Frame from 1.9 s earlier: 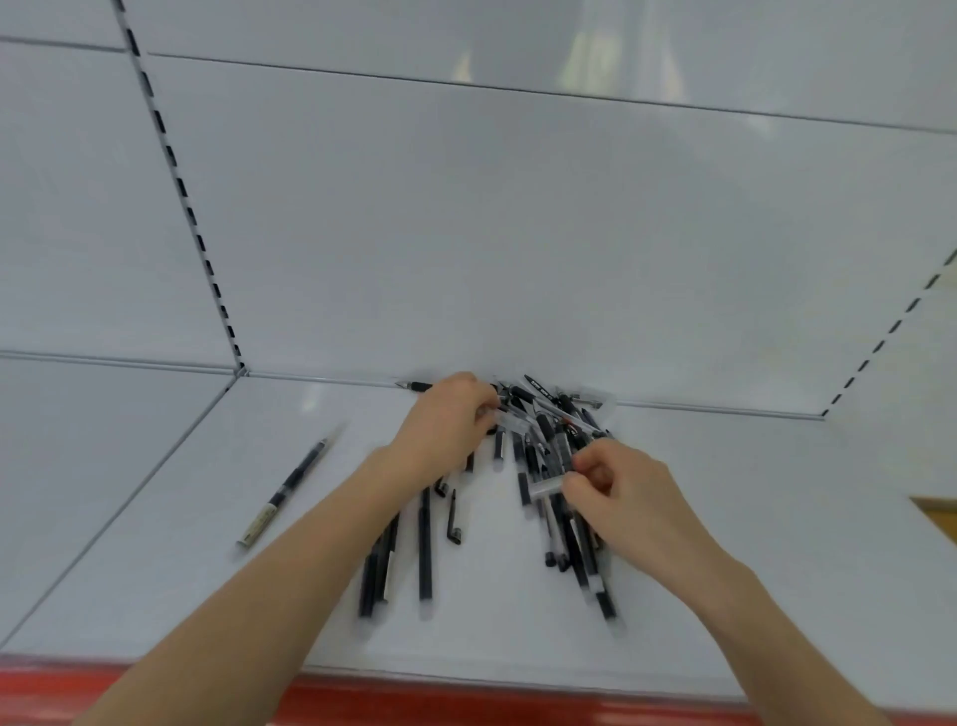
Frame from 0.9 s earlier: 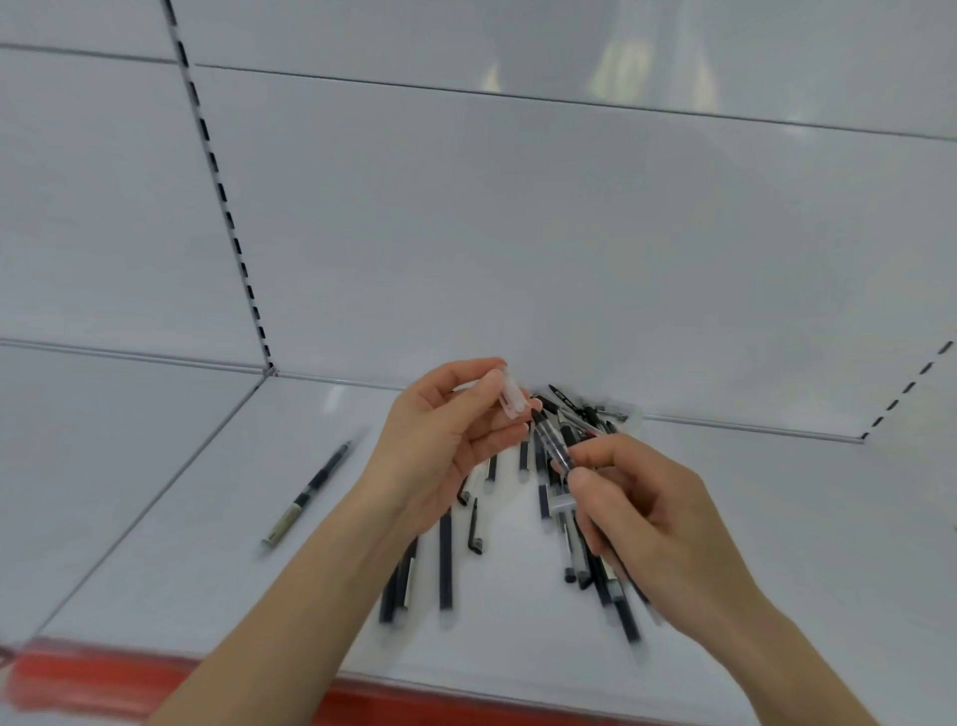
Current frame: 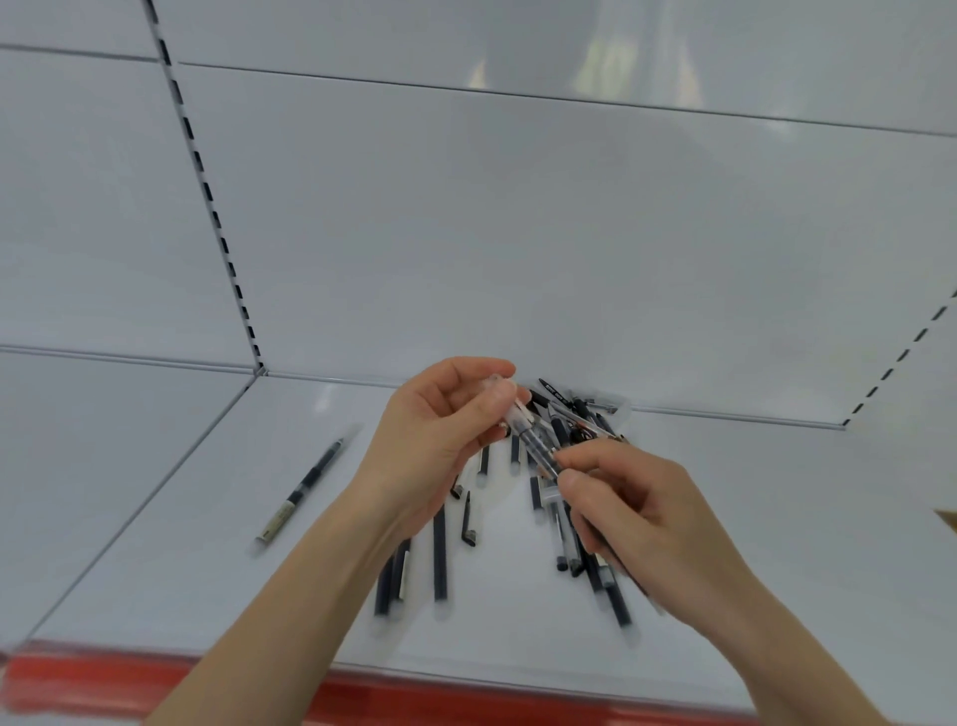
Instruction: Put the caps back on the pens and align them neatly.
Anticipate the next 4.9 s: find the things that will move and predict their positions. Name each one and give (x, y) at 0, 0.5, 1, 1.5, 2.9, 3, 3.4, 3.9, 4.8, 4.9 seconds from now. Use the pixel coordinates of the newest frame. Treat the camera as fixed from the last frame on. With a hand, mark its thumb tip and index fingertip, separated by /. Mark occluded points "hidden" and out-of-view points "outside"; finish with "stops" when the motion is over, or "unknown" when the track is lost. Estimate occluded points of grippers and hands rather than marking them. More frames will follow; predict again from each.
black rollerball pen: (580, 506) (581, 505) (436, 550) (462, 559) stops
clear pen cap: (508, 403) (523, 425) (431, 484) hidden (458, 502) stops
black rollerball pen: hidden hidden hidden (608, 508) (574, 499) (574, 498) (542, 487) (378, 550) hidden hidden
clear pen cap: hidden hidden hidden hidden (506, 411) (516, 415) (487, 408) hidden hidden hidden
clear gel pen with black grip: hidden hidden (543, 528) (543, 528) (543, 528) (543, 528) (543, 528) (533, 514) (588, 480) (578, 488)
pen cap with black clip: (468, 519) (468, 519) (468, 519) (468, 519) (468, 519) (468, 519) (468, 519) (468, 519) (486, 446) (482, 444)
left hand: (510, 392)/(518, 369) (515, 397)/(524, 383) (444, 435)/(436, 435) (501, 444)/(495, 436) (497, 396)/(512, 381) (511, 398)/(523, 384) (476, 380)/(485, 369) (417, 433)/(411, 424) (492, 458)/(495, 449) (487, 455)/(490, 445)
right hand: (556, 470)/(543, 489) (558, 448)/(552, 482) (556, 517)/(588, 516) (596, 505)/(601, 511) (574, 505)/(582, 540) (567, 500)/(568, 533) (533, 464)/(533, 500) (514, 513)/(562, 506) (601, 485)/(580, 485) (591, 491)/(570, 492)

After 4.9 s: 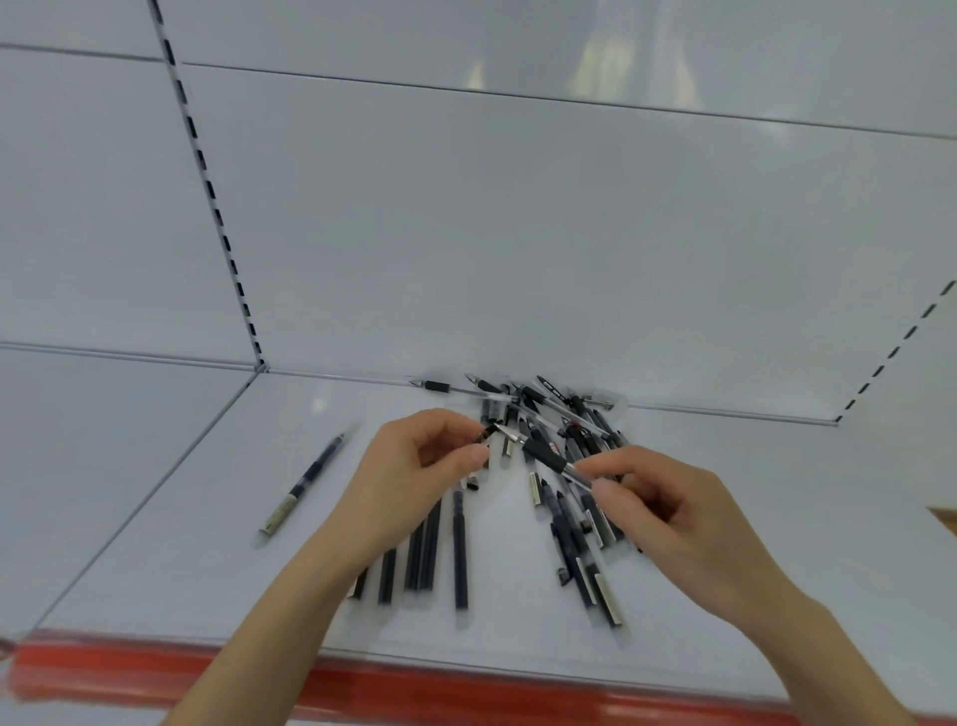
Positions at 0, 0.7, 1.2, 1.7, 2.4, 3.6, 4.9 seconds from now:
clear gel pen with black grip: (576, 477) (531, 475) (474, 511) (410, 542) (386, 562) stops
pen cap with black clip: (481, 437) (487, 398) (439, 416) (402, 438) (360, 463) hidden hidden
black rollerball pen: hidden hidden hidden hidden (588, 465) (560, 449) (416, 525)
clear pen cap: hidden hidden hidden hidden (485, 409) (474, 393) (411, 446)
left hand: (486, 449)/(489, 438) (499, 392)/(501, 374) (442, 397)/(447, 387) (406, 436)/(390, 454) (487, 419)/(463, 427) (483, 391)/(498, 364) (421, 414)/(421, 404)
right hand: (588, 483)/(567, 483) (530, 486)/(535, 524) (498, 470)/(503, 512) (520, 470)/(543, 477) (577, 485)/(580, 467) (556, 442)/(564, 467) (515, 443)/(521, 465)

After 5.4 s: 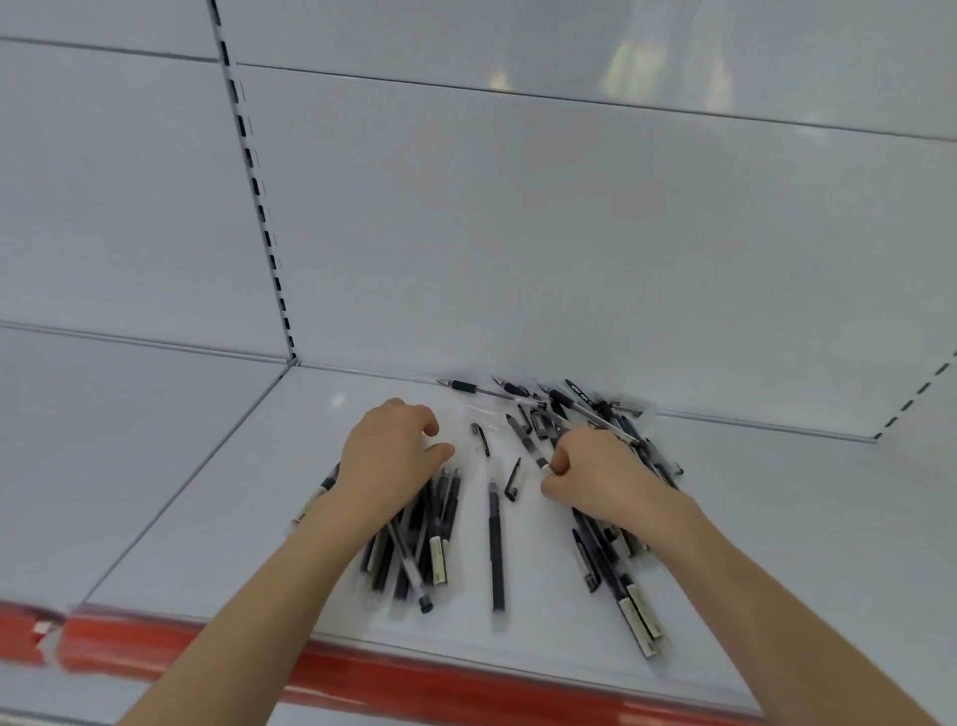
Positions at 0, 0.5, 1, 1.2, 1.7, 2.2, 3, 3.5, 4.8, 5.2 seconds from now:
clear pen cap: (449, 455) (457, 466) (465, 476) stops
black rollerball pen: (538, 457) (628, 421) (637, 408) (627, 416) (612, 411) (576, 451) (445, 504) (425, 527) hidden hidden
clear pen cap: hidden hidden hidden (502, 402) (512, 351) (520, 369) (446, 422) hidden hidden hidden
clear gel pen with black grip: (490, 392) (490, 392) (490, 392) (490, 392) (490, 392) (490, 392) (490, 392) (490, 392) (485, 364) (502, 365)
pen cap with black clip: (513, 479) (513, 479) (513, 479) (513, 479) (513, 479) (513, 479) (513, 479) (529, 481) (597, 425) (606, 326)
left hand: (450, 430)/(435, 414) (497, 408)/(482, 389) (505, 425)/(501, 406) (502, 409)/(505, 408) (521, 326)/(531, 318) (511, 326)/(509, 328) (458, 389)/(462, 384) (451, 415)/(439, 402) (485, 345)/(485, 360) (517, 360)/(537, 359)
right hand: (553, 476)/(574, 485) (620, 454)/(623, 459) (629, 439)/(628, 422) (619, 443)/(618, 431) (616, 443)/(608, 450) (580, 461)/(554, 458) (543, 441)/(542, 463) (524, 474)/(546, 465) (595, 407)/(599, 408) (622, 320)/(623, 303)

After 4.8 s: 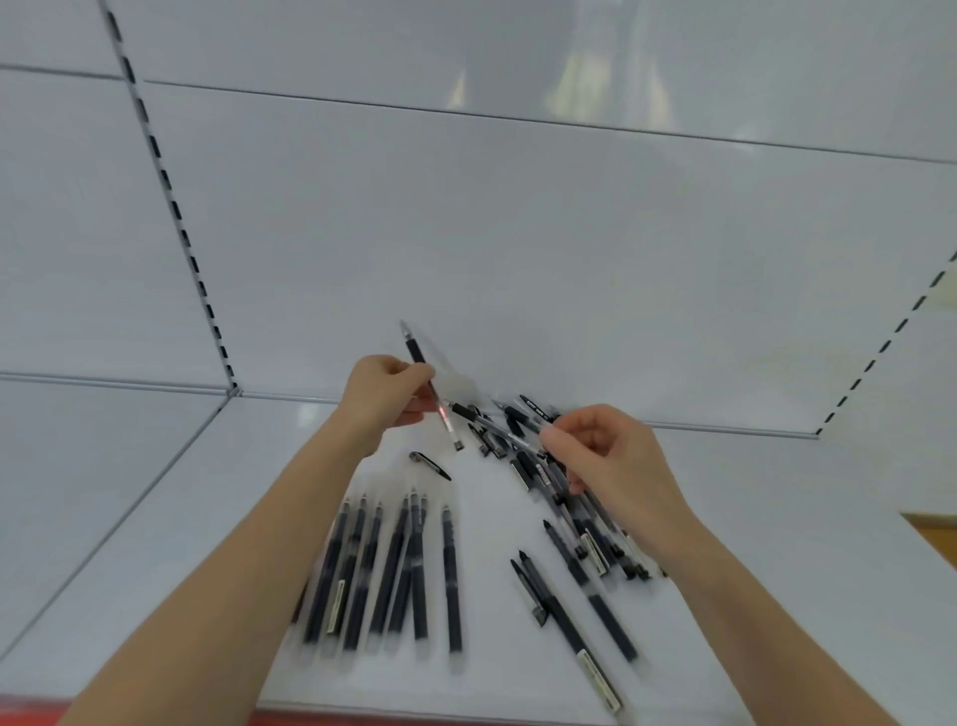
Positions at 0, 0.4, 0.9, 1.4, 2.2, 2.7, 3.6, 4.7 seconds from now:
clear gel pen with black grip: (432, 386) (437, 395) (438, 429) (408, 459) (318, 550) (322, 561) stops
pen cap with black clip: (544, 446) (541, 350) (530, 376) (478, 395) (364, 490) hidden hidden hidden
clear gel pen with black grip: hidden hidden hidden hidden hidden (494, 434) (487, 413) (469, 442)
pen cap with black clip: (429, 464) (429, 464) hidden hidden (429, 463) (576, 422) (618, 438) (543, 364)
left hand: (433, 366)/(433, 381) (456, 387)/(474, 387) (465, 423)/(484, 423) (426, 447)/(448, 446) (344, 508)/(336, 489) (468, 464)/(464, 458) (485, 385)/(476, 393) (493, 422)/(518, 419)
right hand: (543, 426)/(547, 427) (559, 341)/(558, 324) (539, 347)/(523, 326) (482, 378)/(465, 362) (441, 462)/(445, 461) (566, 417)/(568, 410) (605, 433)/(613, 411) (534, 356)/(535, 335)

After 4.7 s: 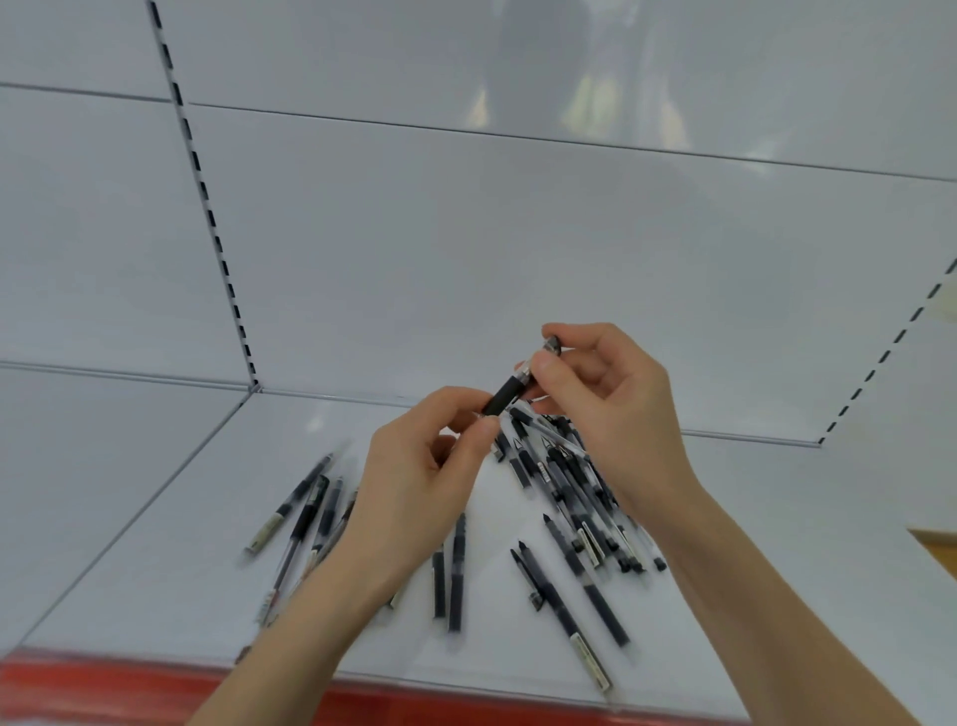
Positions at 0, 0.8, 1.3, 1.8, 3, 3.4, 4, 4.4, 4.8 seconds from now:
clear gel pen with black grip: (471, 427) (372, 527) (368, 545) (368, 545) (368, 545) hidden hidden hidden hidden
pen cap with black clip: (541, 359) (428, 481) (420, 488) (420, 488) (420, 488) hidden hidden hidden hidden
black rollerball pen with label: (564, 617) (564, 617) (576, 583) (655, 549) (630, 540) (584, 501) (556, 493) (559, 485) (535, 531)
pen cap with black clip: (528, 581) (528, 581) (528, 581) (545, 587) (527, 525) stops
clear pen cap: hidden hidden hidden hidden (478, 422) (519, 396) (504, 397) (525, 411) (501, 440)
left hand: (494, 411)/(516, 407) (392, 499)/(396, 487) (490, 555)/(496, 542) (548, 572)/(574, 550) (477, 414)/(472, 418) (513, 385)/(521, 362) (501, 384)/(502, 358) (519, 387)/(524, 374) (503, 417)/(506, 407)
right hand: (532, 351)/(534, 332) (529, 577)/(562, 570) (539, 535)/(557, 543) (628, 506)/(637, 521) (612, 501)/(610, 511) (551, 453)/(543, 473) (534, 462)/(525, 484) (535, 449)/(531, 484) (553, 451)/(556, 493)

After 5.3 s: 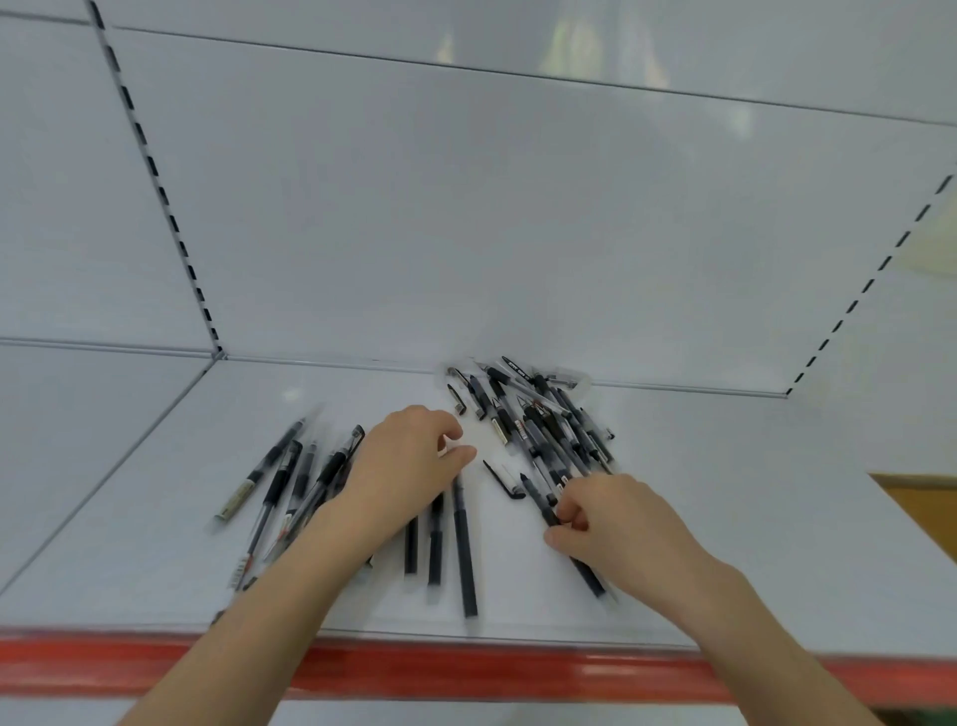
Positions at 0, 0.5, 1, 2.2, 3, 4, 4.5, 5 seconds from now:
black rollerball pen with label: (464, 546) (501, 554) stops
clear pen cap: (489, 450) (499, 493) stops
black rollerball pen: (564, 536) (618, 461) (645, 475) (688, 435) (588, 411) (458, 525) (472, 537) (472, 537)
clear pen cap: hidden hidden hidden (602, 330) (526, 323) (457, 460) (474, 482) (474, 482)
black rollerball pen with label: hidden hidden hidden hidden hidden hidden (608, 448) (699, 430)
left hand: (472, 431)/(463, 417) (484, 422)/(486, 416) (523, 413)/(518, 415) (612, 339)/(615, 321) (523, 318)/(519, 297) (461, 414)/(466, 407) (472, 421)/(469, 412) (576, 383)/(579, 383)
right hand: (548, 517)/(562, 513) (611, 455)/(607, 459) (635, 469)/(632, 474) (670, 434)/(670, 440) (579, 416)/(585, 439) (643, 437)/(647, 449) (601, 451)/(619, 464) (692, 464)/(693, 454)

